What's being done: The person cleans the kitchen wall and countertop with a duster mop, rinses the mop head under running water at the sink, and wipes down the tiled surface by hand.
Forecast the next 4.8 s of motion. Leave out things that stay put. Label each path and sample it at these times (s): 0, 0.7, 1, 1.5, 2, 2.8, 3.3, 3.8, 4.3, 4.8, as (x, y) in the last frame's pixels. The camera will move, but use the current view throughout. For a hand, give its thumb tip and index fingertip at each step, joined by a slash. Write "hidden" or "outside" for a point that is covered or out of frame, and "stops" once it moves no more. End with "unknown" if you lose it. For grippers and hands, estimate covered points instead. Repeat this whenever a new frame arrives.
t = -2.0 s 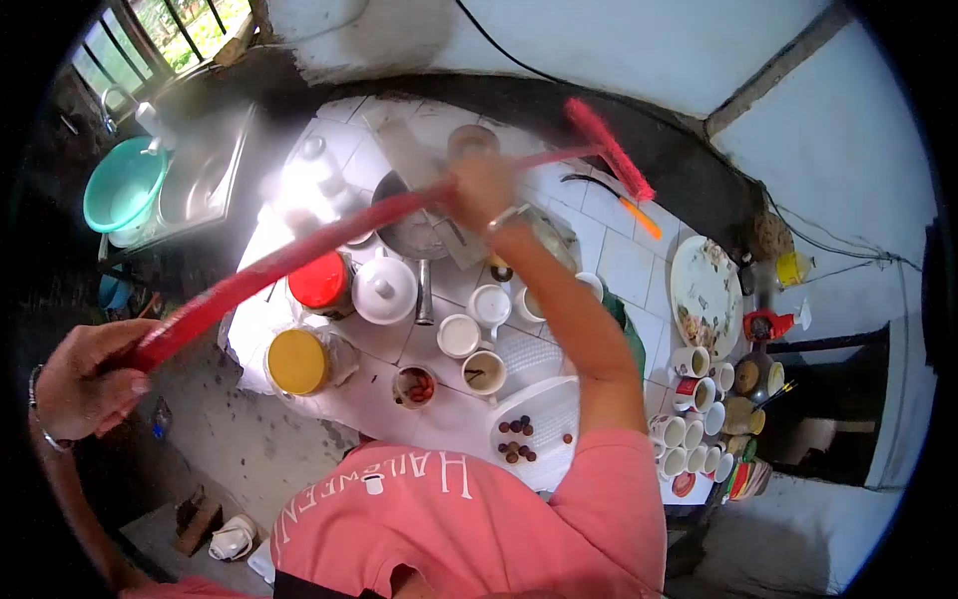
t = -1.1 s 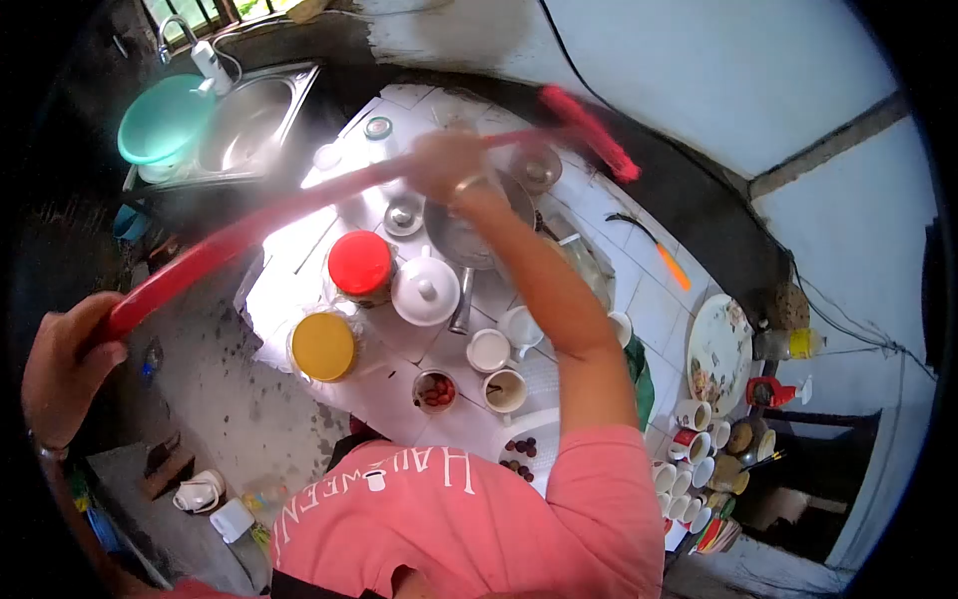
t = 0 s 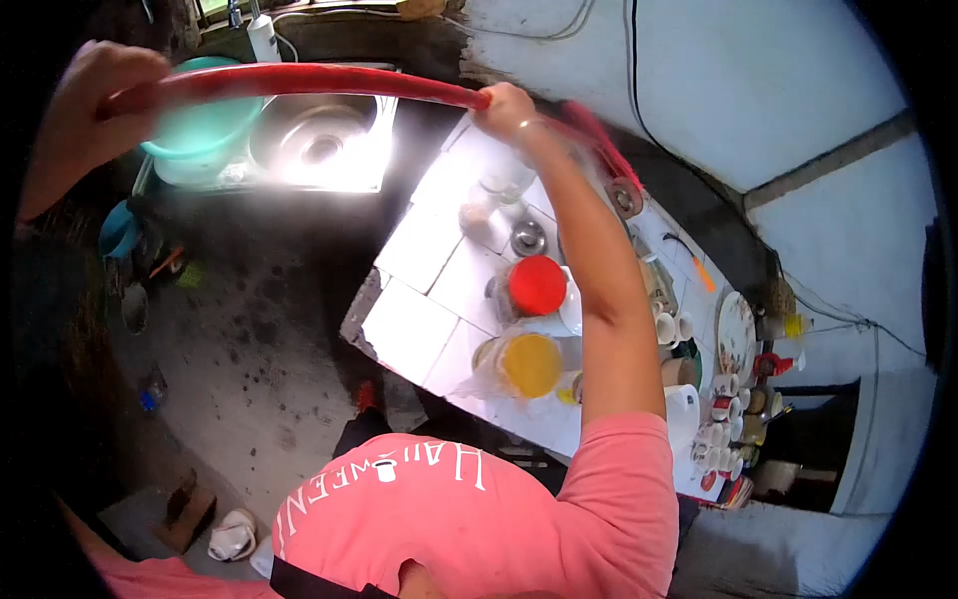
red long-handled duster mop: (427, 90) (405, 112) (312, 91) (219, 120) (215, 159) (177, 183) (164, 176) (210, 152) (229, 189) (193, 221)
left hand: (139, 119)/(163, 66) (178, 154)/(192, 126) (111, 154)/(125, 123) (61, 210)/(70, 177) (70, 258)/(75, 220) (83, 281)/(80, 258) (106, 241)/(102, 233) (102, 234)/(99, 229) (133, 274)/(131, 267) (152, 297)/(147, 299)
right hand: (474, 108)/(476, 113) (472, 126)/(482, 127) (384, 101)/(398, 106) (283, 121)/(299, 121) (287, 147)/(302, 146) (199, 182)/(208, 176) (251, 139)/(254, 136) (325, 99)/(316, 103) (303, 129)/(300, 137) (235, 152)/(236, 164)

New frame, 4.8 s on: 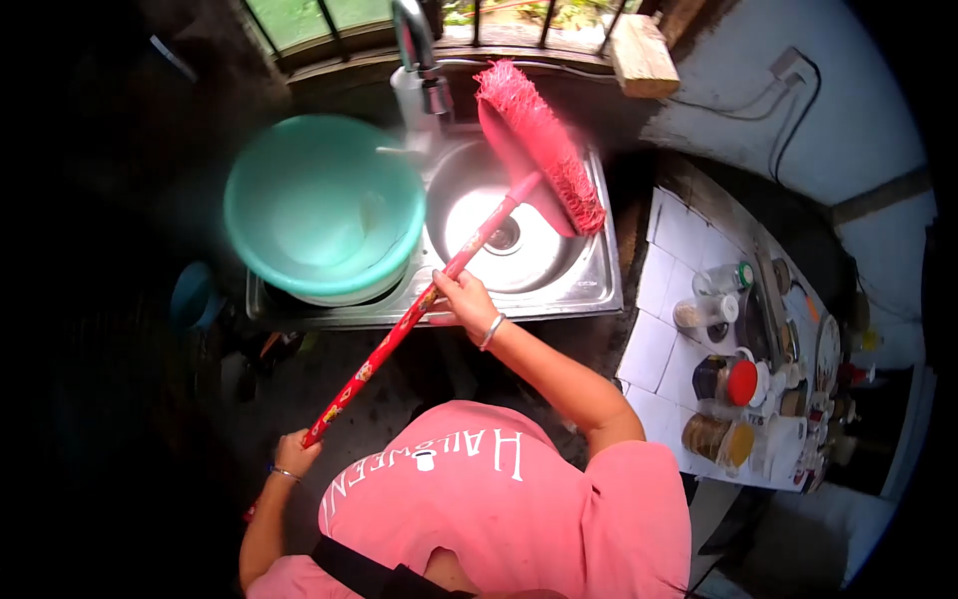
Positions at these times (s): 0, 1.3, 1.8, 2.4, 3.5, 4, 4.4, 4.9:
red long-handled duster mop: (374, 361) (392, 348) (408, 335) (399, 355) (414, 325) (413, 327) (404, 367) (411, 333)
left hand: (320, 444)/(311, 446) (314, 465)/(310, 466) (323, 477)/(318, 475) (336, 471)/(329, 472) stops
right hand: (436, 276)/(438, 290) (461, 246)/(473, 222) (505, 223)/(511, 209) (513, 201)/(515, 197) (472, 178)/(474, 173) (467, 161)/(468, 161) (491, 163)/(491, 163) (504, 189)/(502, 191)

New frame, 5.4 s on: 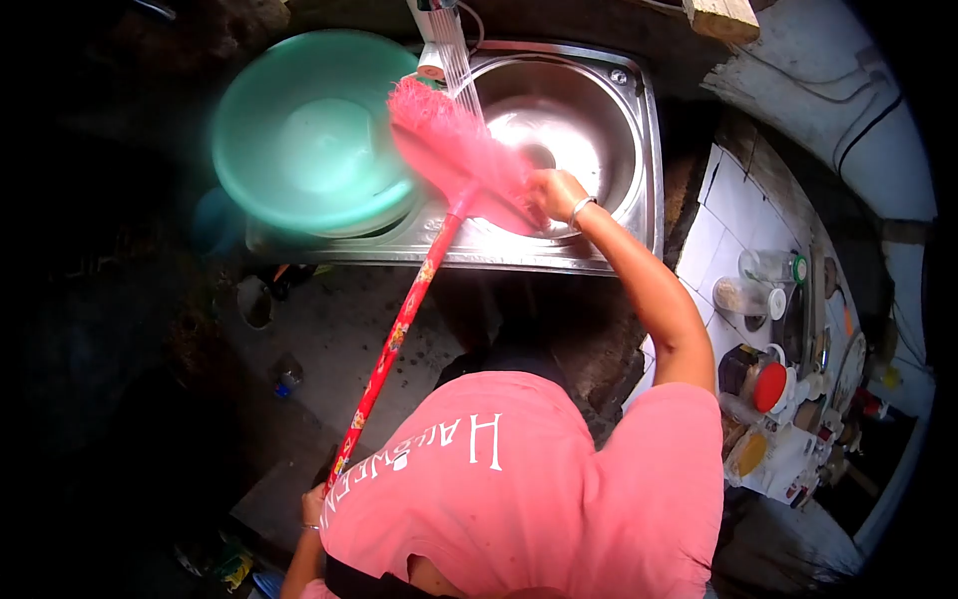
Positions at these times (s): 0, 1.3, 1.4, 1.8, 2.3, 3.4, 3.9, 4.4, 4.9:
red long-handled duster mop: (386, 359) (367, 348) (367, 350) (372, 368) (371, 374) (383, 353) (325, 347) (330, 348) (329, 368)
chrome curved faucet spout: (436, 3) (436, 3) (436, 3) (436, 3) (436, 3) (436, 3) (436, 3) (436, 3) outside
left hand: (339, 490)/(333, 489) (347, 482)/(341, 485) (345, 482)/(339, 485) (334, 480)/(329, 483) (299, 469)/(294, 478) (341, 466)/(337, 472) (295, 491)/(293, 494) (296, 498)/(292, 503) (303, 504)/(297, 509)
right hand: (528, 192)/(530, 189) (514, 170)/(512, 171) (510, 174)/(509, 176) (527, 175)/(529, 180) (554, 161)/(550, 162) (504, 128)/(497, 131) (494, 141)/(488, 138) (511, 122)/(510, 113) outside

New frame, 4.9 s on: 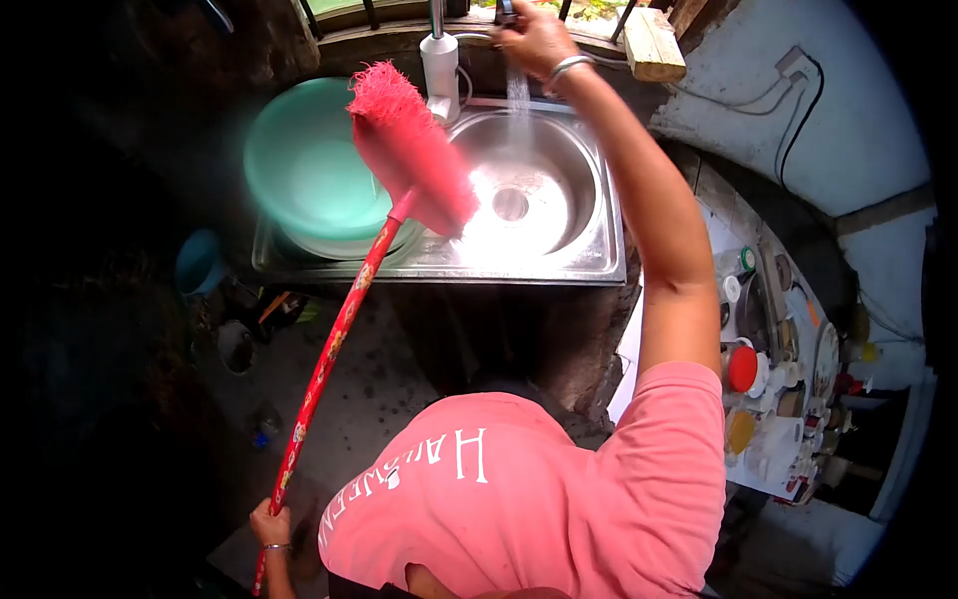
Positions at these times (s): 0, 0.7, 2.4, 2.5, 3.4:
red long-handled duster mop: (322, 371) (322, 367) hidden (301, 363) (273, 394)
chrome curved faucet spout: (501, 7) outside outside stops
right hand: (489, 36)/(497, 20) (423, 13)/(434, 5) unknown

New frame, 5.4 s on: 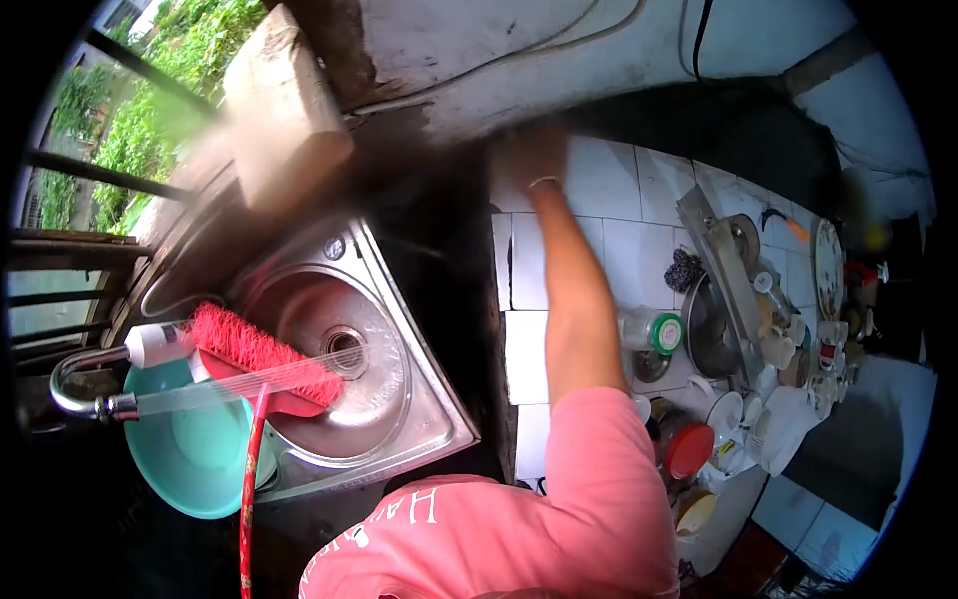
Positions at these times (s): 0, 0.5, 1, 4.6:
left hand: (244, 598)/outside outside outside unknown
right hand: (511, 134)/(540, 120) (502, 139)/(532, 119) (474, 169)/(495, 145) unknown

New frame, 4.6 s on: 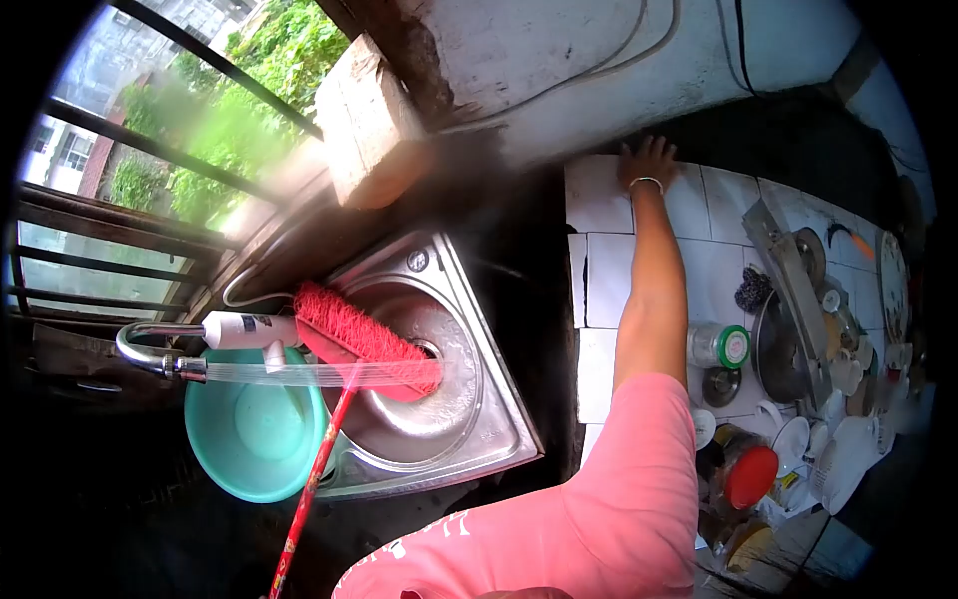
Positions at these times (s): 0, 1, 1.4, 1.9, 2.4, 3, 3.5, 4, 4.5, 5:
red long-handled duster mop: hidden (287, 537) (292, 538) (305, 557) (310, 557) (310, 548) (305, 542) (308, 537) (305, 538) (291, 552)

